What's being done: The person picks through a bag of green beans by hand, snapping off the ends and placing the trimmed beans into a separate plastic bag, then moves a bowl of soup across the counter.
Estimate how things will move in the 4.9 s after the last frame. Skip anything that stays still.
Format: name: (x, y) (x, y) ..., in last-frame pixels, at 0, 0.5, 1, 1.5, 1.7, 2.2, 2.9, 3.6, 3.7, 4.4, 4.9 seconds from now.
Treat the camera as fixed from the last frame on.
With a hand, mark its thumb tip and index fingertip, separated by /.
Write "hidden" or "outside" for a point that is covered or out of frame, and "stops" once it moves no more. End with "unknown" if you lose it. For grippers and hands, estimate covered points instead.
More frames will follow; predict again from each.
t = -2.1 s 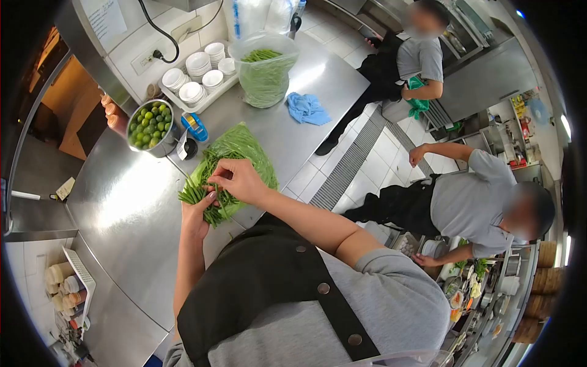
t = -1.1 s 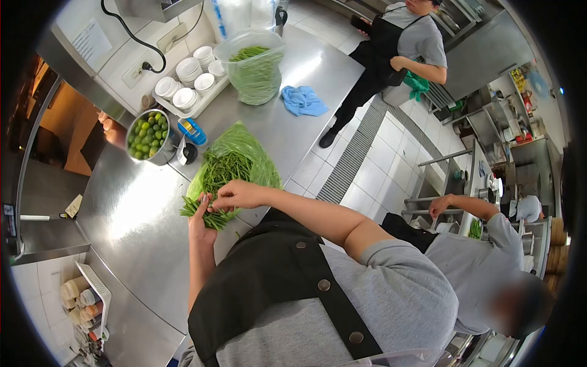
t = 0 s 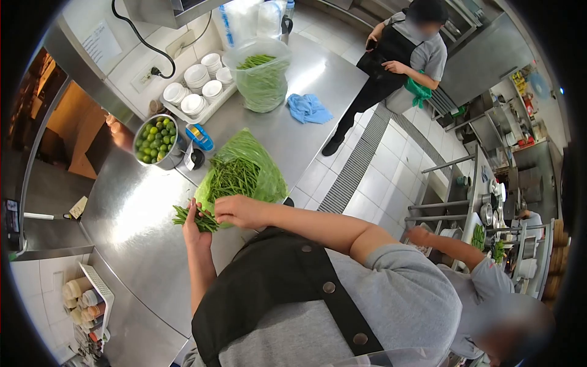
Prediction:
bunch of green beans: (196, 218) (223, 223) (235, 229) (233, 227) (213, 221) (198, 206) (209, 203) (185, 201) (186, 202) (191, 210) (210, 215)
left hand: (193, 202)/(194, 200) (219, 206)/(225, 204) (242, 218)/(244, 211) (237, 212)/(241, 212) (216, 205)/(219, 206) (210, 194)/(207, 191) (225, 198)/(217, 195) (196, 188)/(191, 187) (195, 187)/(190, 187) (190, 199)/(191, 191) (208, 200)/(211, 200)
right hand: (221, 223)/(224, 219) (260, 194)/(262, 190) (261, 180)/(255, 166) (259, 166)/(255, 165) (258, 163)/(255, 159) (236, 171)/(233, 163) (218, 171)/(222, 171) (231, 188)/(238, 186) (219, 198)/(224, 194) (242, 175)/(238, 165) (255, 207)/(254, 198)

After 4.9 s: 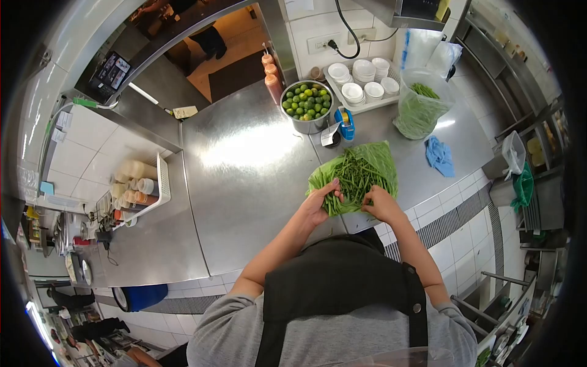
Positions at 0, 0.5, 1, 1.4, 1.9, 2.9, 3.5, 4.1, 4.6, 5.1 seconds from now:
bunch of green beans: (328, 194) (333, 182) (331, 180) (335, 184) (333, 184) (330, 183) (318, 176) (314, 184) (325, 181) (336, 181)
left hand: (335, 181)/(337, 182) (349, 181)/(348, 175) (351, 180)/(347, 176) (353, 189)/(348, 182) (351, 187)/(345, 180) (348, 188)/(342, 183) (335, 174)/(329, 171) (321, 173)/(323, 168) (343, 179)/(340, 173) (356, 187)/(349, 182)
right hand: (363, 211)/(367, 203) (360, 177)/(363, 167) (351, 188)/(356, 172) (358, 175)/(357, 177) (365, 175)/(370, 173) (359, 173)/(367, 177) (352, 180)/(352, 181) (354, 186)/(355, 180) (369, 175)/(370, 176) (361, 173)/(358, 174)

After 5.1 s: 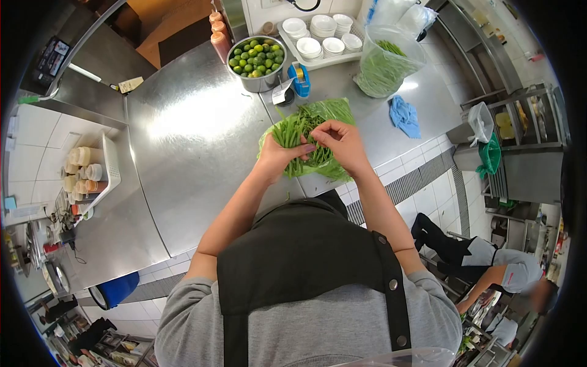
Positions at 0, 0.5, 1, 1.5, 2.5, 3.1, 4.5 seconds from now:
bunch of green beans: (289, 141) (278, 139) (260, 134) (258, 147) (290, 133) (267, 129) (287, 137)
left hand: (312, 147)/(304, 142) (301, 140)/(293, 135) (274, 125)/(267, 123) (263, 135)/(267, 130) (309, 139)/(305, 133) (278, 121)/(277, 115) (305, 138)/(303, 133)
right hand: (317, 132)/(314, 133) (319, 139)/(325, 140) (309, 143)/(308, 148) (328, 144)/(326, 140) (313, 125)/(313, 124) (312, 139)/(310, 145) (310, 133)/(312, 127)

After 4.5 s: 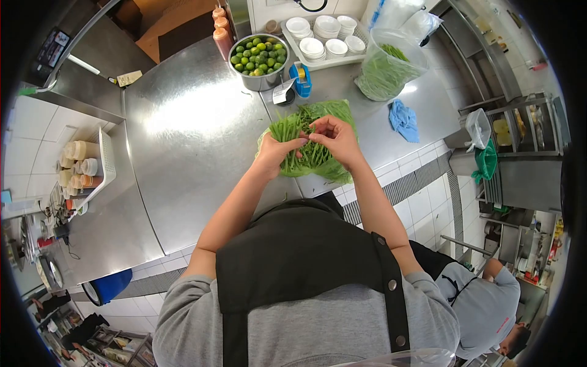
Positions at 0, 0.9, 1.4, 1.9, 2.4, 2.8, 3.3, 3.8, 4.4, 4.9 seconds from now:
bunch of green beans: (288, 138) (268, 136) (273, 141) (254, 136) (265, 144) (286, 134) (265, 134) (258, 132) (260, 138) (271, 144)
left hand: (305, 140)/(304, 135) (285, 131)/(283, 127) (285, 133)/(284, 125) (260, 125)/(261, 119) (285, 145)/(282, 138) (304, 139)/(299, 133) (279, 125)/(277, 124) (268, 122)/(263, 121) (263, 128)/(267, 123) (282, 139)/(283, 138)
right hand: (311, 135)/(314, 128) (330, 130)/(330, 130) (297, 143)/(297, 144) (309, 133)/(313, 130) (292, 136)/(294, 133) (307, 130)/(308, 127) (313, 134)/(317, 140) (297, 152)/(299, 153) (303, 147)/(300, 140) (303, 137)/(301, 133)

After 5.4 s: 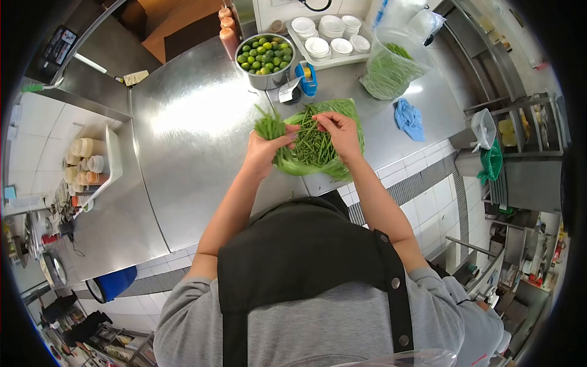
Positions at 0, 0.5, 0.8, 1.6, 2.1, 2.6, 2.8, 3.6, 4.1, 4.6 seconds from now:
bunch of green beans: (271, 131) (293, 135) (279, 131) (268, 132) (284, 136) (296, 137) (295, 138) (296, 140) (276, 127) (270, 128)
left hand: (294, 137)/(294, 129) (312, 142)/(306, 138) (298, 130)/(292, 126) (274, 122)/(276, 116) (301, 134)/(299, 126) (313, 144)/(311, 135) (314, 146)/(311, 137) (316, 143)/(311, 131) (284, 117)/(283, 111) (279, 116)/(277, 113)
right hand: (319, 118)/(314, 119) (316, 126)/(319, 127) (322, 135)/(330, 140) (332, 137)/(332, 134) (328, 119)/(327, 117) (318, 133)/(315, 128) (315, 140)/(314, 136) (329, 126)/(338, 131) (313, 148)/(312, 133) (313, 142)/(313, 136)

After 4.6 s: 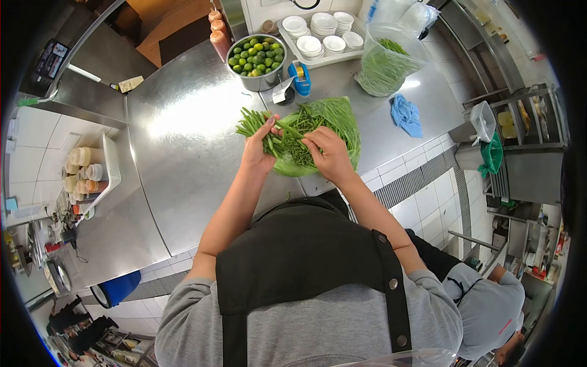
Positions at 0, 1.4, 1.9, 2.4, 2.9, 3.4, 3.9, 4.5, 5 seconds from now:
bunch of green beans: (262, 131) (284, 157) (285, 141) (267, 134) (268, 136) (265, 139) (284, 146) (288, 138) (283, 143)
left hand: (271, 119)/(269, 116) (302, 156)/(299, 151) (304, 144)/(300, 140) (278, 122)/(274, 120) (278, 124)/(274, 122) (269, 131)/(274, 126) (303, 155)/(301, 136) (308, 139)/(305, 130) (291, 136)/(294, 126)
right hand: (306, 143)/(306, 138) (322, 138)/(324, 132) (309, 138)/(312, 137) (313, 140)/(312, 132) (304, 136)/(305, 136) (327, 149)/(327, 144) (333, 137)/(332, 134) (320, 132)/(321, 129) (327, 121)/(328, 120)

